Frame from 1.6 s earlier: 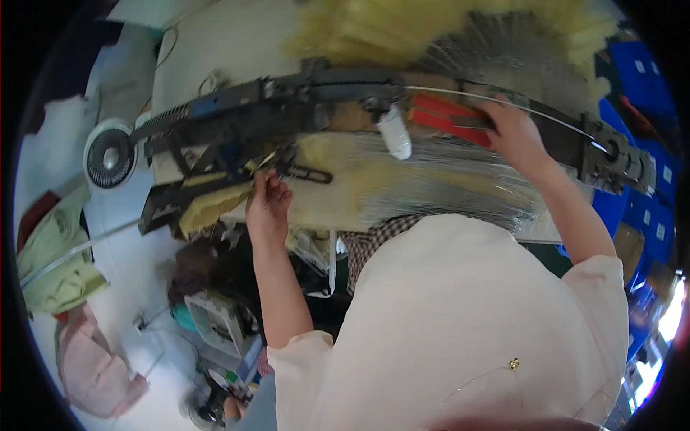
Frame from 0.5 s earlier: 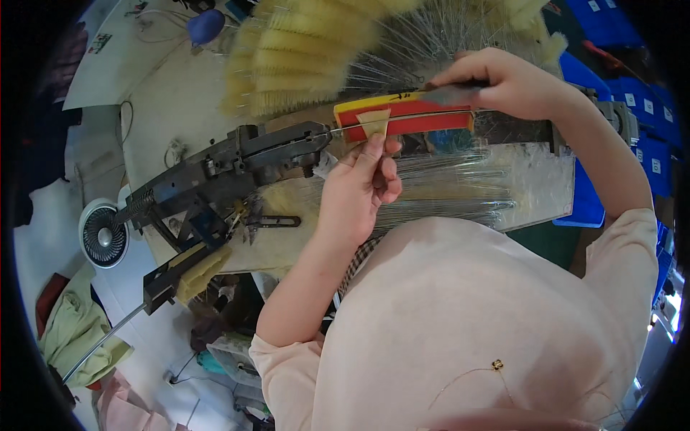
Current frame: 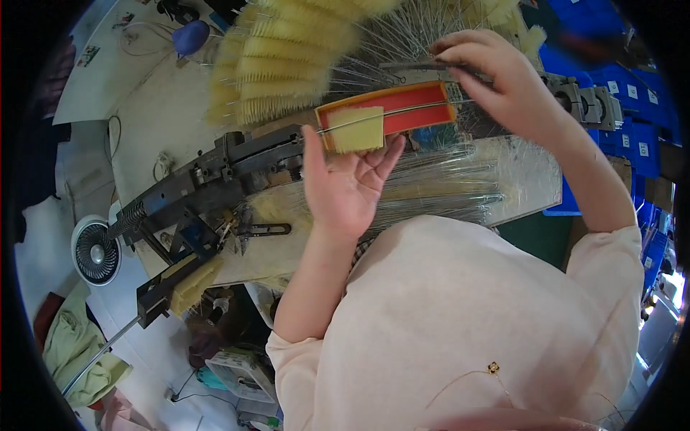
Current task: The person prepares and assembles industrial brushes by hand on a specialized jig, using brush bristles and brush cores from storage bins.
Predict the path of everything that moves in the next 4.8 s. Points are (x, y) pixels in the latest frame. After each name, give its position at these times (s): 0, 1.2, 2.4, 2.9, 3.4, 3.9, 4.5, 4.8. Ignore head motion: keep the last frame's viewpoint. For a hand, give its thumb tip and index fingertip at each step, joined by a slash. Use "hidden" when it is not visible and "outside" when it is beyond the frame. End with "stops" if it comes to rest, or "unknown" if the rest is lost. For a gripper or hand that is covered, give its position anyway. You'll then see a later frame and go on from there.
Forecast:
red and yellow bristle tray: (386, 116) (376, 115) (376, 117) (371, 116) (376, 114) (377, 131) (382, 139) (382, 139)
flat metal scraper: (426, 67) (367, 112) (396, 107) (434, 95) (429, 108) (473, 129) (459, 187) (489, 172)
yellow brush bristles: (356, 128) (368, 124) (382, 120) (381, 116) (380, 118) (413, 108) stops
left hand: (301, 130)/(368, 107) (295, 128)/(370, 104) (289, 131)/(364, 108) (292, 133)/(356, 107) (306, 118)/(365, 109) (376, 146)/(376, 138) (209, 302)/(216, 289) (192, 310)/(205, 306)
right hand: (457, 79)/(442, 64) (422, 111)/(414, 108) (442, 107)/(430, 95) (469, 147)/(452, 100) (470, 169)/(449, 116) (489, 163)/(486, 130) (473, 191)/(468, 176) (500, 178)/(495, 162)

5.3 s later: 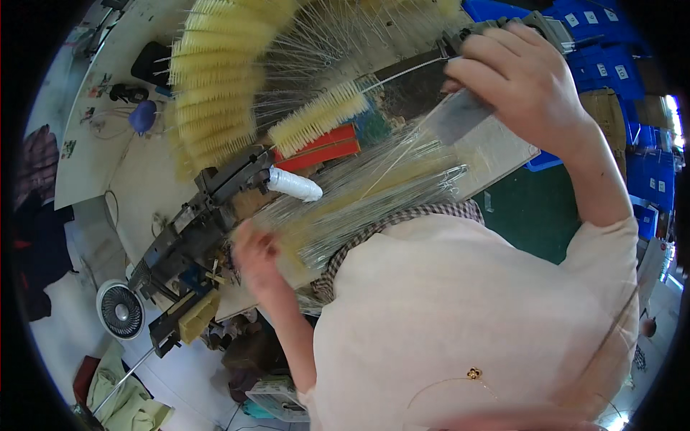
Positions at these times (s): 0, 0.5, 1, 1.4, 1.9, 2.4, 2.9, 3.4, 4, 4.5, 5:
red and yellow bristle tray: (319, 149) (319, 149) (319, 149) (319, 149) (319, 149) (319, 149) (319, 149) (319, 149) (319, 149) (341, 149) (276, 80)
flat metal scraper: (459, 115) (298, 179) (407, 102) (335, 20) outside (370, 169) (280, 181) (281, 171) (319, 206) (354, 139) (323, 49)
white wrapped clamp handle: (294, 185) (294, 182) (262, 198) (295, 198) (295, 198) (295, 198) (295, 198) (278, 194) (267, 199) (260, 206) (260, 206)
yellow brush bristles: hidden hidden hidden hidden hidden hidden hidden hidden hidden (223, 268) (357, 95)
wire brush core: (369, 89) (369, 89) (381, 96) (306, 34) hidden hidden hidden hidden hidden hidden hidden
wire brush core: (404, 151) (246, 179) (378, 179) (340, 121) (338, 96) (325, 141) (359, 98) (397, 75) (312, 122) stops
left hand: (265, 245)/(246, 225) (277, 226)/(274, 201) (307, 217)/(283, 194) (298, 218)/(278, 205) (290, 143)/(288, 133) (286, 182)/(278, 178) (277, 204)/(272, 194) (302, 183)/(292, 166) (295, 192)/(285, 181) (224, 281)/(234, 274) (359, 105)/(374, 120)
right hand: (474, 84)/(461, 63) (304, 191)/(310, 184) (419, 77)/(409, 72) (335, 26)/(337, 18) outside (377, 125)/(340, 117) (291, 164)/(277, 155) (289, 152)/(276, 154) (323, 191)/(291, 183) (377, 130)/(356, 117) (331, 79)/(316, 62)

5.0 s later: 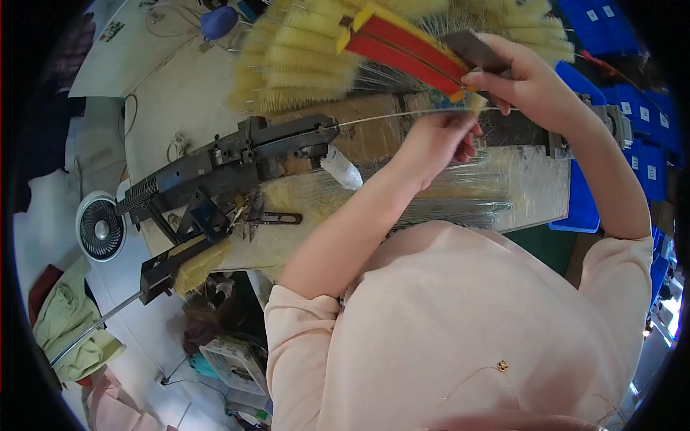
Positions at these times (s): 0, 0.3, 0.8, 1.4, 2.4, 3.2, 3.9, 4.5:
red and yellow bristle tray: (408, 50) (405, 109) (416, 111) (405, 112) (391, 111) (403, 112) stops
flat metal scraper: (474, 52) (457, 112) (473, 73) (408, 109) (384, 110) (473, 91) (411, 108) (430, 95)
yellow brush bristles: (473, 105) (384, 120) (386, 121) (388, 115) (384, 117) (396, 116) stops
left hand: (474, 115)/(476, 133) (383, 126)/(400, 140) (336, 111)/(400, 101) (321, 111)/(399, 99) (320, 114)/(396, 100) (316, 114)/(392, 103) (318, 115)/(392, 102) (317, 115)/(387, 105)
right hand: (472, 82)/(457, 57) (480, 108)/(445, 88) (469, 88)/(460, 73) (458, 112)/(445, 106) (438, 115)/(425, 106) (489, 112)/(479, 101) (458, 110)/(446, 101) (476, 105)/(463, 90)

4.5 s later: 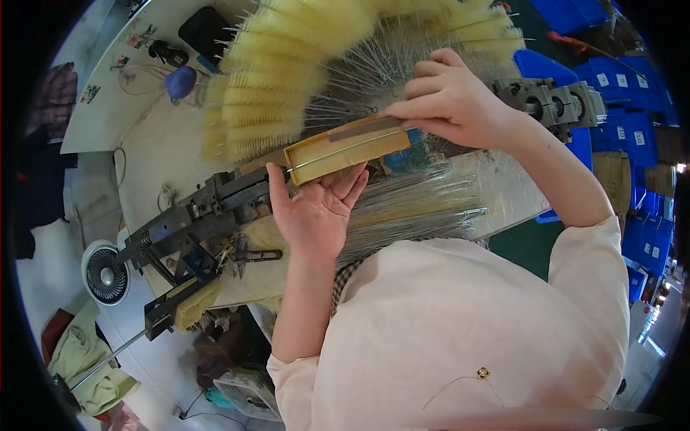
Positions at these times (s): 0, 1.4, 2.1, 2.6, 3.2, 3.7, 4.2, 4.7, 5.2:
red and yellow bristle tray: (347, 149) (352, 160) (362, 166) stops
flat metal scraper: (364, 128) (411, 127) (442, 193) (459, 184) (499, 155) (417, 145) (438, 100) (420, 39) hidden
white wrapped clamp handle: hidden hidden (329, 194) (329, 194) (329, 194) (341, 190) (312, 204) (312, 204) hidden
yellow brush bristles: (347, 152) (348, 144) (372, 135) (372, 135) (372, 135) (358, 140) (361, 54) (341, 11) hidden
wire brush core: (390, 134) (390, 134) (390, 134) (390, 134) (390, 134) (416, 129) (431, 67) (401, 33) hidden
wire brush core: hidden hidden hidden hidden (390, 201) (470, 181) (405, 122) (339, 112) (446, 98)
left hand: (267, 168)/(332, 143) (291, 163)/(335, 147) (215, 324)/(221, 314) (206, 323)/(218, 318) (334, 234)/(336, 218) (366, 219)/(373, 187) (329, 229)/(315, 218) (309, 238)/(309, 223) (368, 148)/(374, 137)
right hand: (413, 126)/(395, 115) (442, 171)/(428, 123) (454, 194)/(450, 178) (473, 191)/(467, 178) (471, 164)/(436, 115) (423, 144)/(401, 122) (464, 86)/(454, 75) (424, 43)/(423, 32) outside

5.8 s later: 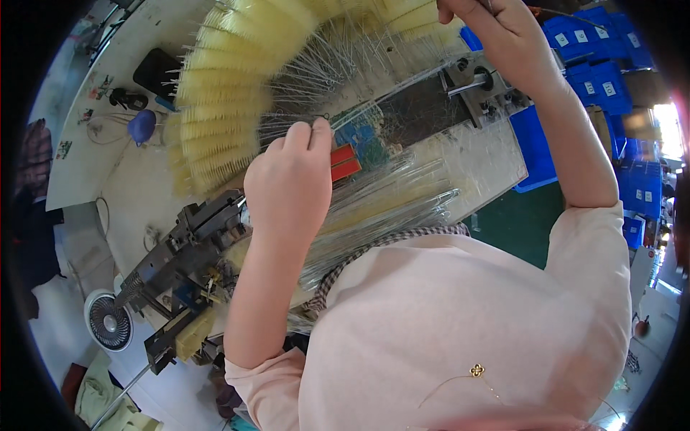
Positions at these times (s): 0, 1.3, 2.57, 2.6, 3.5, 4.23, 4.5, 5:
red and yellow bristle tray: (342, 164) (342, 164) (361, 77) (353, 71) (333, 145) (324, 150) (322, 149) (317, 148)
flat metal scraper: hidden (287, 222) (400, 54) (388, 48) (333, 105) (313, 148) (314, 147) (288, 201)
yellow brush bristles: hidden hidden (280, 213) (318, 191) (285, 177) (285, 169) (296, 165) (293, 165)
wire brush core: (388, 95) (328, 150) (307, 150) stops
left hand: (320, 150)/(320, 128) (300, 205)/(278, 196) (284, 238)/(299, 242) (318, 210)/(332, 217) (251, 177)/(294, 152) (234, 192)/(292, 153) (237, 189)/(293, 153) (237, 196)/(292, 154)
right hand: outside (284, 194)/(269, 187) (391, 98)/(374, 79) (384, 83)/(367, 62) (334, 122)/(330, 115) (352, 131)/(336, 131) (354, 127)/(347, 128) (341, 176)/(317, 181)

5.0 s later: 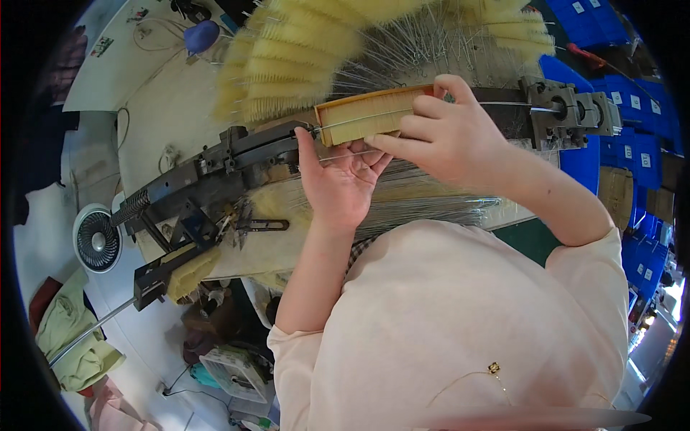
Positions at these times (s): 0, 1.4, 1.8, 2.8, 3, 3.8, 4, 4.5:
red and yellow bristle tray: (377, 115) (379, 116) (379, 113) (395, 137) stops
flat metal scraper: (354, 154) (429, 94) (425, 104) (496, 161) (471, 170) (606, 139) (653, 172) (381, 153)
white wrapped clamp handle: (328, 167) (328, 167) (328, 167) (328, 167) (328, 167) (328, 167) (328, 167) (346, 163)
yellow brush bristles: (372, 120) (377, 120) (378, 116) (401, 110) stops
wire brush core: hidden hidden hidden hidden hidden (535, 146) (556, 204) (396, 101)
left hand: (295, 133)/(366, 109) (295, 127)/(358, 112) (295, 127)/(354, 108) (278, 220)/(292, 200) (215, 291)/(221, 282) (295, 225)/(285, 200) (407, 216)/(403, 181) (336, 192)/(325, 161)
right hand: (416, 147)/(392, 144) (458, 112)/(452, 98) (461, 158)/(442, 113) (491, 168)/(488, 150) (484, 178)/(482, 159) (571, 143)/(567, 133) (597, 165)/(598, 140) (378, 164)/(378, 162)

